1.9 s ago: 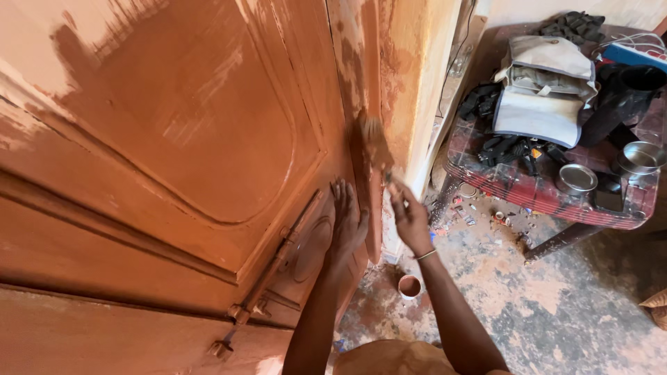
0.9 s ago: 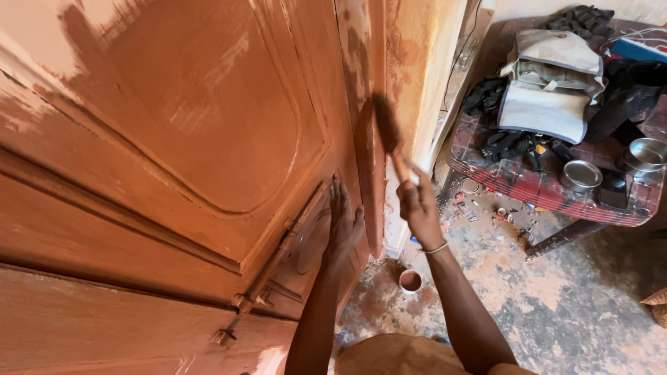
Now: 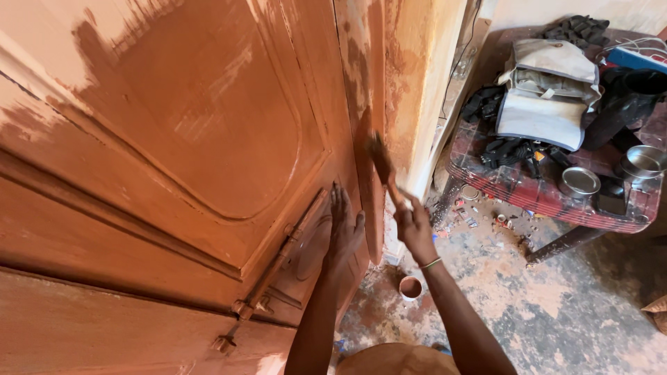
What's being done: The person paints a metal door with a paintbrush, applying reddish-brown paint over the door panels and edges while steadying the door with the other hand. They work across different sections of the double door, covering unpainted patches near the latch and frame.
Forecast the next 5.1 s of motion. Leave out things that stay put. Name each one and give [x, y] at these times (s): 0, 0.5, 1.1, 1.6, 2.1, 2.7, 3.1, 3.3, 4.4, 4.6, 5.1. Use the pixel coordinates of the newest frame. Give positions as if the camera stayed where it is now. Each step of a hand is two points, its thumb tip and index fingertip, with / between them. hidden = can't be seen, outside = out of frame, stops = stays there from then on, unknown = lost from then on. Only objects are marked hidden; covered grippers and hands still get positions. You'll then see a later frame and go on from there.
wooden-handled paintbrush: [388, 175] [392, 161] [387, 222] [387, 167] [390, 183] [387, 222] [396, 151] [387, 188] [376, 153] [379, 212] [393, 67]
right hand: [401, 204]/[397, 189] [403, 196]/[401, 179] [393, 230]/[392, 224] [402, 202]/[398, 184] [400, 208]/[396, 195] [394, 233]/[393, 226] [412, 196]/[408, 176] [399, 215]/[396, 201] [381, 182]/[381, 165] [378, 224]/[374, 206] [409, 115]/[402, 81]

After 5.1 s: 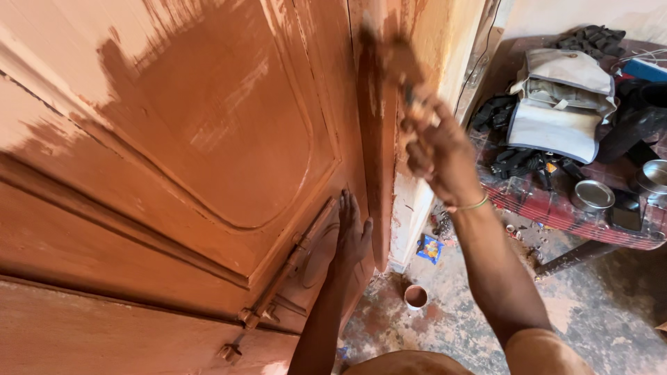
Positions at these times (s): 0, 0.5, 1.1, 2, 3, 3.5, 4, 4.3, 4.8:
wooden-handled paintbrush: [406, 79] [390, 153] [406, 103] [397, 118] [399, 161] [403, 13] [384, 209] [395, 151] outside
left hand: [371, 217]/[351, 191] [379, 211]/[358, 185] [366, 154]/[344, 115] [367, 169]/[345, 133] [372, 171]/[349, 136] [370, 165]/[343, 129] [364, 172]/[343, 137] stops
right hand: [421, 127]/[415, 93] [399, 184]/[405, 166] [421, 155]/[416, 126] [418, 147]/[411, 134] [416, 177]/[397, 161] [413, 79]/[412, 25] [388, 227]/[377, 206] [408, 156]/[387, 150] [434, 52]/outside

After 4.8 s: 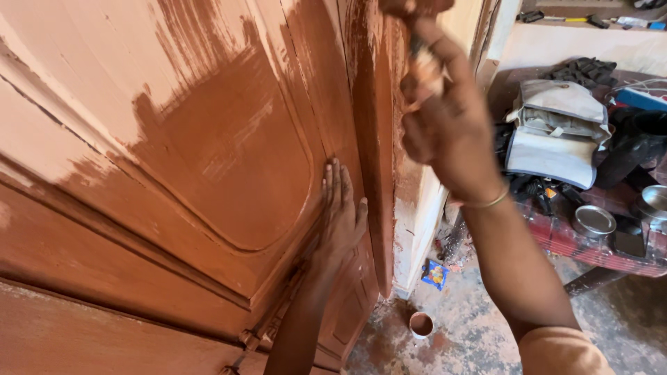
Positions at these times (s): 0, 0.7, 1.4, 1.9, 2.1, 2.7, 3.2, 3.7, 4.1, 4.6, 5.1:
wooden-handled paintbrush: [419, 26] [389, 181] [397, 125] [402, 234] [414, 168] [394, 252] [396, 179] [394, 222] [391, 184] [390, 252] [393, 181]
left hand: [361, 198]/[340, 165] [365, 204]/[345, 171] [377, 205]/[357, 171] [376, 218]/[355, 188] [374, 219]/[355, 188] [366, 223]/[349, 191] [371, 230]/[350, 191] [374, 233]/[350, 191] stops
right hand: [418, 93]/[418, 32] [410, 206]/[392, 190] [410, 169]/[414, 131] [402, 243]/[406, 236] [415, 208]/[422, 180] [392, 267]/[385, 247] [404, 211]/[400, 194] [395, 233]/[396, 225] [396, 213]/[395, 195] [386, 268]/[387, 243] [397, 219]/[399, 196]

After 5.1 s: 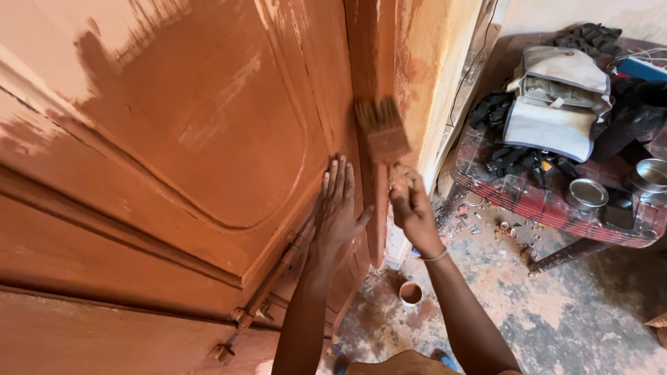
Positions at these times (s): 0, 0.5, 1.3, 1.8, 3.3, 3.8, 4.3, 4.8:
wooden-handled paintbrush: [391, 152] [386, 218] [385, 235] [386, 160] [389, 166] [385, 185] [387, 179] [392, 155]
left hand: [371, 206]/[345, 163] [371, 204]/[346, 162] [370, 206]/[344, 163] [372, 206]/[344, 163] [361, 207]/[336, 165] [362, 202]/[340, 162] [360, 203]/[336, 162] [357, 210]/[329, 173]
right hand: [393, 192]/[396, 169] [383, 233]/[384, 211] [382, 248]/[381, 226] [387, 197]/[393, 174] [399, 197]/[395, 182] [383, 210]/[390, 187] [390, 204]/[391, 183] [401, 175]/[395, 160]

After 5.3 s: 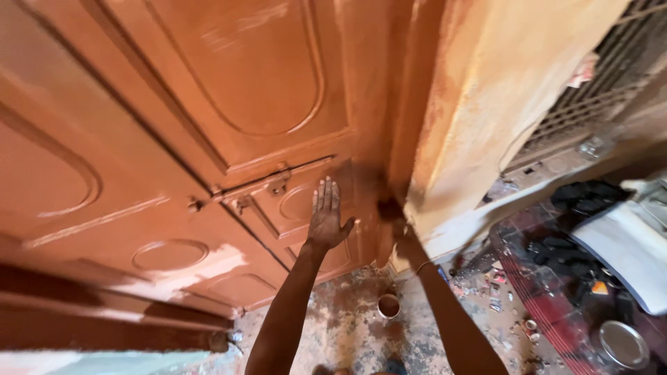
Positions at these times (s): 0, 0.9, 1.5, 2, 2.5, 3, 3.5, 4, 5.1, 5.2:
wooden-handled paintbrush: [394, 216] [357, 189] [307, 176] [321, 177] [320, 169] [335, 160] [266, 179] [369, 137] [229, 175] [244, 199]
left hand: [355, 218]/[333, 181] [290, 219]/[258, 187] [254, 228]/[215, 203] [252, 225]/[218, 197] [263, 225]/[234, 192] [259, 222]/[233, 192] [260, 221]/[233, 192] [260, 221]/[234, 191] [245, 227]/[211, 199] [245, 229]/[212, 198]
right hand: [386, 218]/[390, 207] [356, 211]/[361, 195] [309, 222]/[312, 187] [330, 211]/[335, 181] [316, 208]/[325, 174] [335, 203]/[346, 171] [280, 223]/[274, 190] [353, 191]/[371, 157] [263, 222]/[233, 187] [273, 242]/[247, 208]

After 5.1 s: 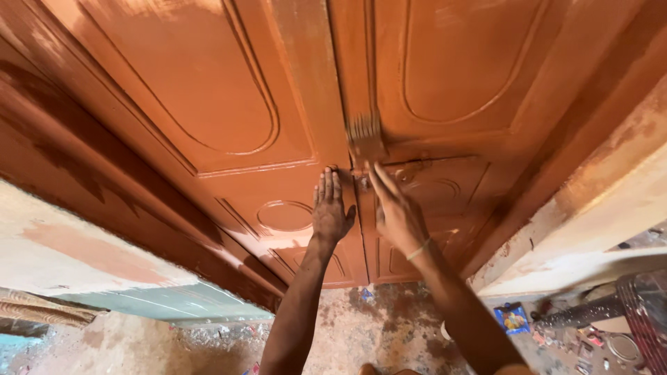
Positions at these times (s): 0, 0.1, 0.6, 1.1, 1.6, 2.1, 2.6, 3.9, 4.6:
wooden-handled paintbrush: [369, 152] [370, 179] [375, 163] [366, 191] [338, 146] [352, 232] [347, 227] [318, 238] [302, 227]
left hand: [353, 207]/[332, 173] [353, 209]/[333, 173] [355, 210]/[336, 173] [332, 188]/[308, 153] [324, 199]/[304, 159] [320, 199]/[304, 159] [322, 203]/[309, 164] [284, 205]/[268, 169] [280, 207]/[271, 168]
right hand: [387, 205]/[373, 164] [387, 227]/[372, 188] [397, 222]/[378, 180] [379, 240]/[366, 199] [359, 189]/[358, 165] [353, 241]/[349, 244] [345, 230]/[342, 239] [316, 235]/[316, 253] [301, 237]/[302, 234]

